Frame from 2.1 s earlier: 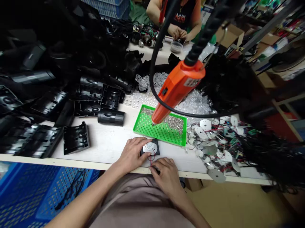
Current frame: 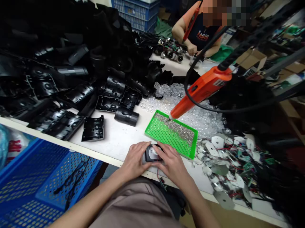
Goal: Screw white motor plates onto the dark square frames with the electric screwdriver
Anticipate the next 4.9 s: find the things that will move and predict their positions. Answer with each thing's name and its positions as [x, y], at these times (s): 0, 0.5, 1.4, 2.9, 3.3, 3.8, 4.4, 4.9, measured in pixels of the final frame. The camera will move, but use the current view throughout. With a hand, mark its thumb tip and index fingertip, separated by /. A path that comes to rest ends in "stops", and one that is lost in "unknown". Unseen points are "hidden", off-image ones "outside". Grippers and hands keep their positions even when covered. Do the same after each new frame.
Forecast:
orange electric screwdriver: [201, 91] [201, 91] [201, 91] [201, 91] [201, 91] [201, 91] [201, 91] [212, 106]
dark square frame: [152, 153] [150, 150] [151, 149] [158, 150] stops
left hand: [153, 163]/[152, 143] [150, 156]/[154, 140] [148, 149]/[154, 140] [155, 150]/[157, 144] [155, 151]/[158, 144] [149, 151]/[154, 138] [147, 152]/[158, 143] [155, 153]/[158, 142]
right hand: [156, 161]/[154, 147] [156, 156]/[150, 147] [157, 151]/[154, 146] [164, 159]/[161, 152] [159, 171]/[162, 170] [183, 121]/[218, 103] [195, 115]/[250, 93] [190, 107]/[191, 97]

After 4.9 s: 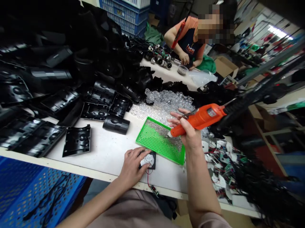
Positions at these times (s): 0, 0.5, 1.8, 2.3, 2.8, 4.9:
orange electric screwdriver: [199, 119] [201, 121] [196, 141] [186, 149] [194, 150] [196, 156]
right hand: [180, 119]/[181, 109] [181, 128]/[176, 116] [199, 155]/[175, 126] [170, 159]/[159, 145] [174, 150]/[161, 135] [173, 152]/[162, 135]

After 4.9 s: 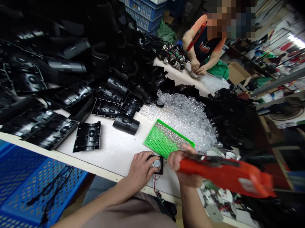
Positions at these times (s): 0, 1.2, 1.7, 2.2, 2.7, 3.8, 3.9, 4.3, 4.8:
orange electric screwdriver: [224, 174] [188, 128] [217, 153] [195, 165] [208, 173] [221, 157] [214, 165] [197, 167] [195, 179]
left hand: [156, 165]/[159, 158] [156, 168]/[152, 153] [157, 168]/[153, 153] stops
right hand: [193, 163]/[179, 143] [175, 132]/[168, 124] [203, 162]/[180, 133] [174, 175]/[162, 153] [178, 169]/[161, 149] [200, 168]/[178, 135] [199, 179]/[175, 143] [177, 179]/[163, 153] [161, 173]/[154, 171]

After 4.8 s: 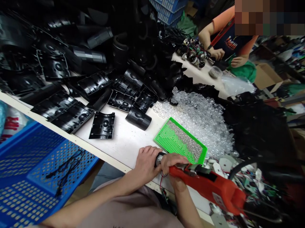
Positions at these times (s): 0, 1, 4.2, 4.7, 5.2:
orange electric screwdriver: [209, 186] [260, 121] stops
dark square frame: [160, 160] [162, 163] [164, 166] [166, 170] [174, 182]
left hand: [162, 164]/[162, 153] [163, 172]/[165, 154] [159, 149]/[161, 152] [159, 178]/[163, 171] [181, 170]/[178, 161]
right hand: [174, 172]/[165, 169] [166, 164]/[165, 159] unknown

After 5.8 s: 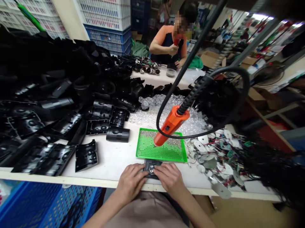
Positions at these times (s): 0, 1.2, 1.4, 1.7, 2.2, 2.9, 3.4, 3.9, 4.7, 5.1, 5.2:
white motor plate with wires: hidden hidden hidden hidden hidden hidden hidden hidden [241, 128] [221, 129] [214, 127]
right hand: [159, 173]/[152, 171] [274, 146]/[264, 144] [277, 145]/[266, 142] [270, 151]/[261, 148] [268, 161]/[260, 157] outside outside [273, 134]/[256, 129] outside/[288, 95] outside/[286, 101] [299, 118]/[282, 112]

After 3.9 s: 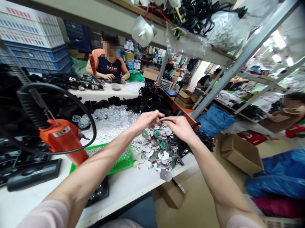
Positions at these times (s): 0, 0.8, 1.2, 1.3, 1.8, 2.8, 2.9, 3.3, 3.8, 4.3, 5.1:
white motor plate with wires: hidden [150, 125] [140, 129] [136, 130] [135, 149] [110, 195] [105, 197] [92, 212] [84, 217] [85, 214] [92, 196]
left hand: [158, 115]/[161, 119] [147, 144]/[142, 132] [146, 131]/[148, 133] [139, 132]/[142, 140] [136, 149]/[136, 155] [99, 199]/[107, 196] [96, 201]/[106, 199] [87, 208]/[95, 216] [79, 211]/[87, 222] [81, 207]/[94, 212] [77, 208]/[80, 208]
right hand: [164, 123]/[158, 123] [167, 96]/[163, 97] [166, 101]/[162, 101] [170, 110]/[167, 107] [134, 180]/[134, 177] [113, 198]/[112, 188] [109, 201]/[105, 193] [98, 213]/[92, 208] [92, 216]/[82, 212] [91, 212]/[82, 209] [96, 202]/[90, 186]

